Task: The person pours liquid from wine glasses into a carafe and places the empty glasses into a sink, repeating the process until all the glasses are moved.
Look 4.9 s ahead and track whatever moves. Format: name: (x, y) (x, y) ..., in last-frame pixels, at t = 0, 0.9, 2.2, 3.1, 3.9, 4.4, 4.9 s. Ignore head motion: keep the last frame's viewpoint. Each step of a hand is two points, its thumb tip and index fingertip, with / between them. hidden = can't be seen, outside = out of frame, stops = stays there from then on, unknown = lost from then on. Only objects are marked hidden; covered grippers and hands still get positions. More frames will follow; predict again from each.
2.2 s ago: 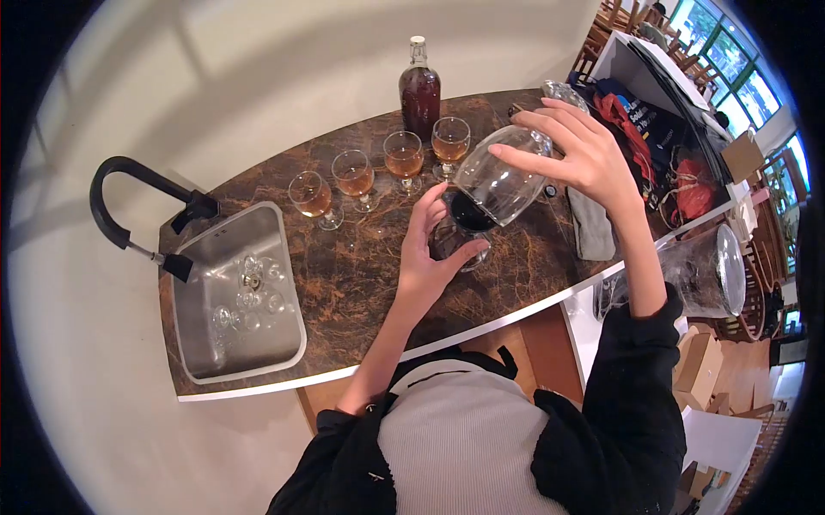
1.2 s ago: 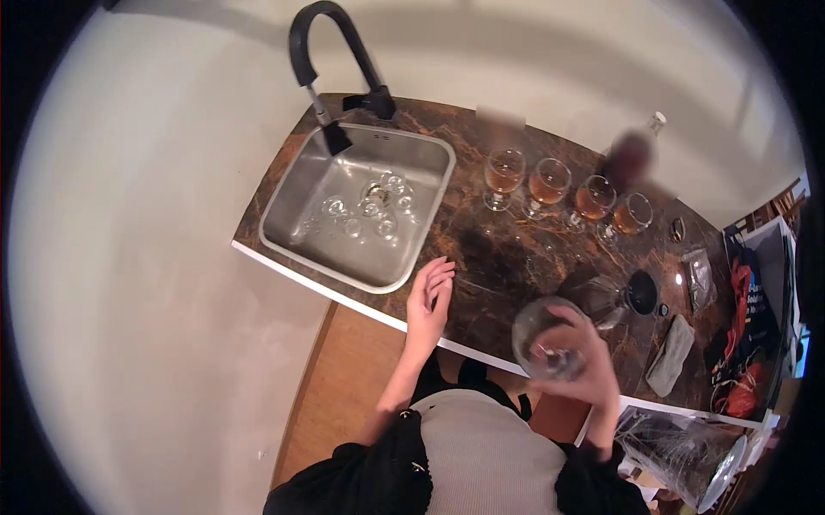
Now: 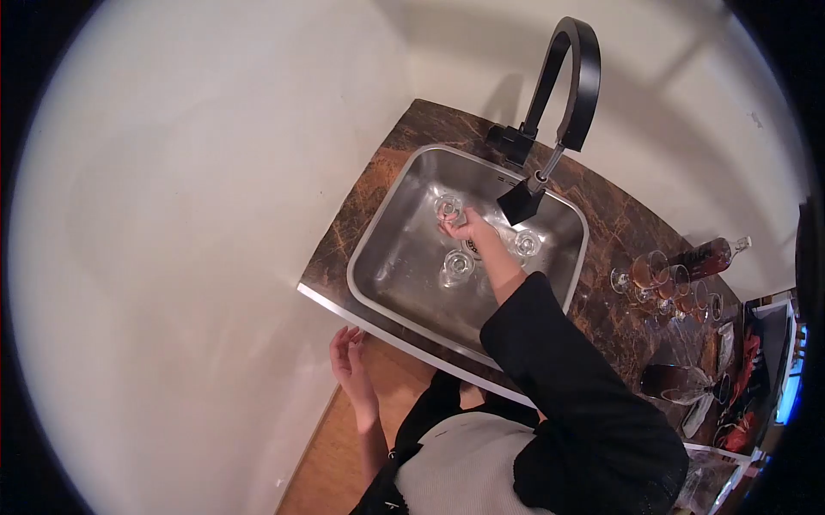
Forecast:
stemmed wine glass: (450, 212) (451, 212) (485, 224) stops
stemmed wine glass: (696, 306) (696, 306) (696, 306) (696, 306) (702, 306) (711, 321) (717, 374)
left hand: (350, 343)/(346, 327) (355, 328)/(351, 312) (539, 349)/(540, 329) (635, 376)/(635, 361) (621, 381)/(623, 366) (631, 381)/(629, 366) (695, 408)/(711, 373)
right hand: (456, 202)/(438, 216) (464, 204)/(436, 213) (641, 459)/(633, 449) (697, 326)/(713, 314) (697, 317)/(712, 301) (706, 329)/(720, 317) (709, 385)/(726, 368)

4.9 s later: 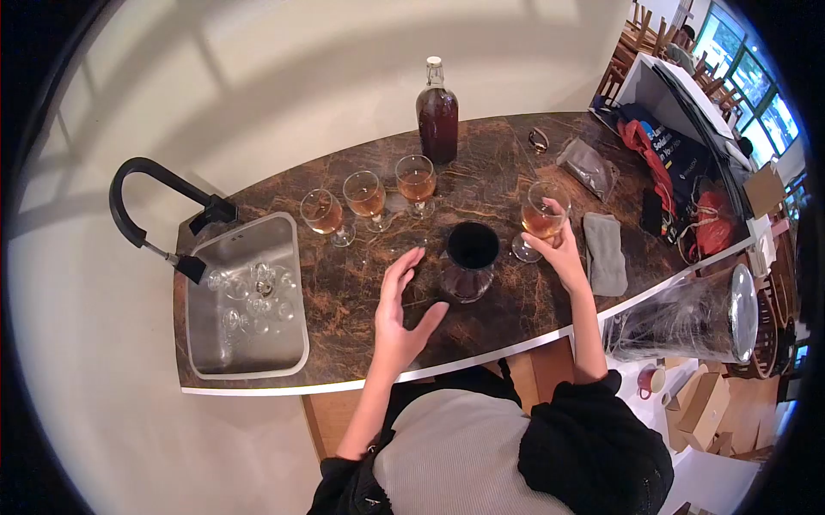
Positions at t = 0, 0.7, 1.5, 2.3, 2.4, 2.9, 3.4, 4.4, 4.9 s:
stemmed wine glass: (543, 215) (599, 221) (552, 209) (511, 194) (511, 196) (507, 206) stops
left hand: (444, 304)/(412, 250) (489, 279)/(450, 214) (488, 276)/(447, 215) stops
right hand: (527, 239)/(545, 198) (575, 244)/(599, 203) (534, 251)/(555, 184) (512, 236)/(516, 159) (514, 237)/(516, 159) (527, 231)/(516, 159) (535, 226)/(515, 158) (539, 219)/(509, 159) (540, 216)/(507, 159)

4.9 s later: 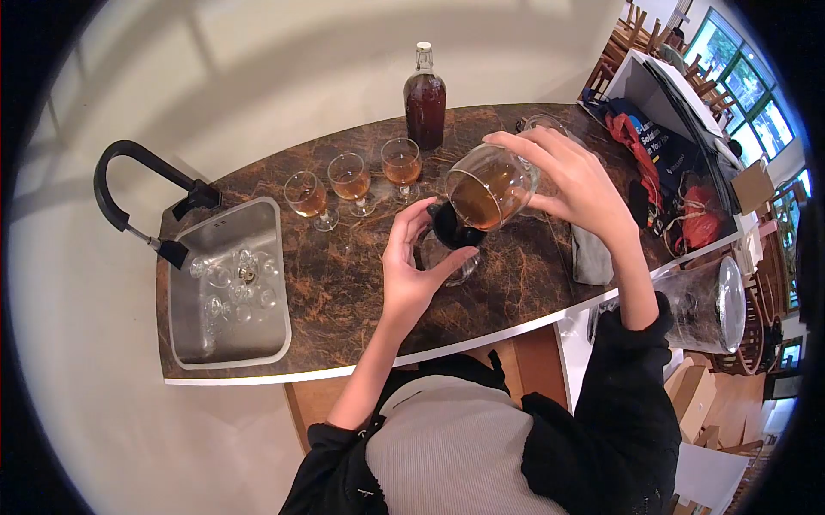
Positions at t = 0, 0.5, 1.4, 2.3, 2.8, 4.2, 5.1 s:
stemmed wine glass: (492, 185) (491, 185) (488, 179) (479, 185) (476, 186) (619, 226) (256, 341)
left hand: (473, 254)/(433, 199) (472, 254)/(434, 200) (471, 255)/(430, 200) (473, 254)/(430, 199) (474, 255)/(429, 198) (437, 306)/(385, 230) (211, 393)/(204, 383)
right hand: (528, 195)/(495, 135) (521, 184)/(486, 135) (528, 161)/(472, 146) (513, 152)/(457, 167) (503, 152)/(454, 171) (582, 294)/(606, 177) (238, 319)/(244, 341)

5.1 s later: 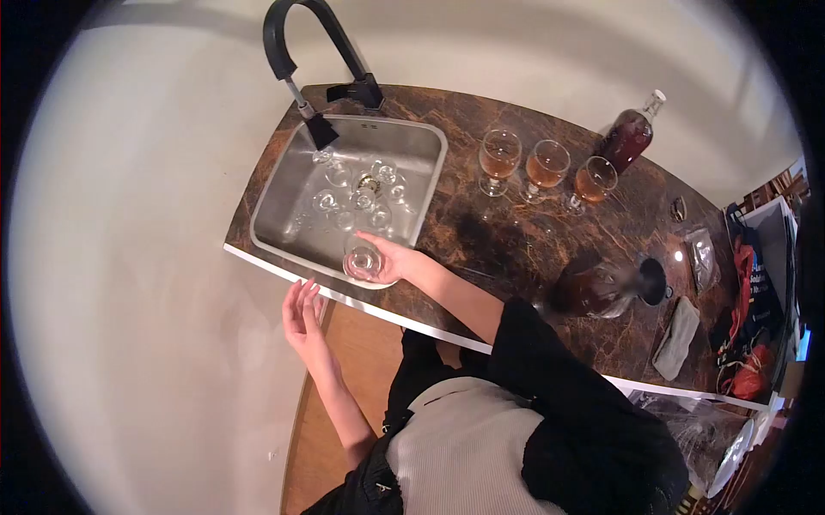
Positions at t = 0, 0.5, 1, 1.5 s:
stemmed wine glass: (365, 261) (371, 237) stops
left hand: (303, 298)/(297, 282) (265, 285)/(261, 272) (264, 263)/(263, 252) (275, 261)/(273, 248)
right hand: (357, 230)/(351, 255) (374, 225)/(360, 241) (381, 224)/(361, 240) (383, 237)/(360, 253)

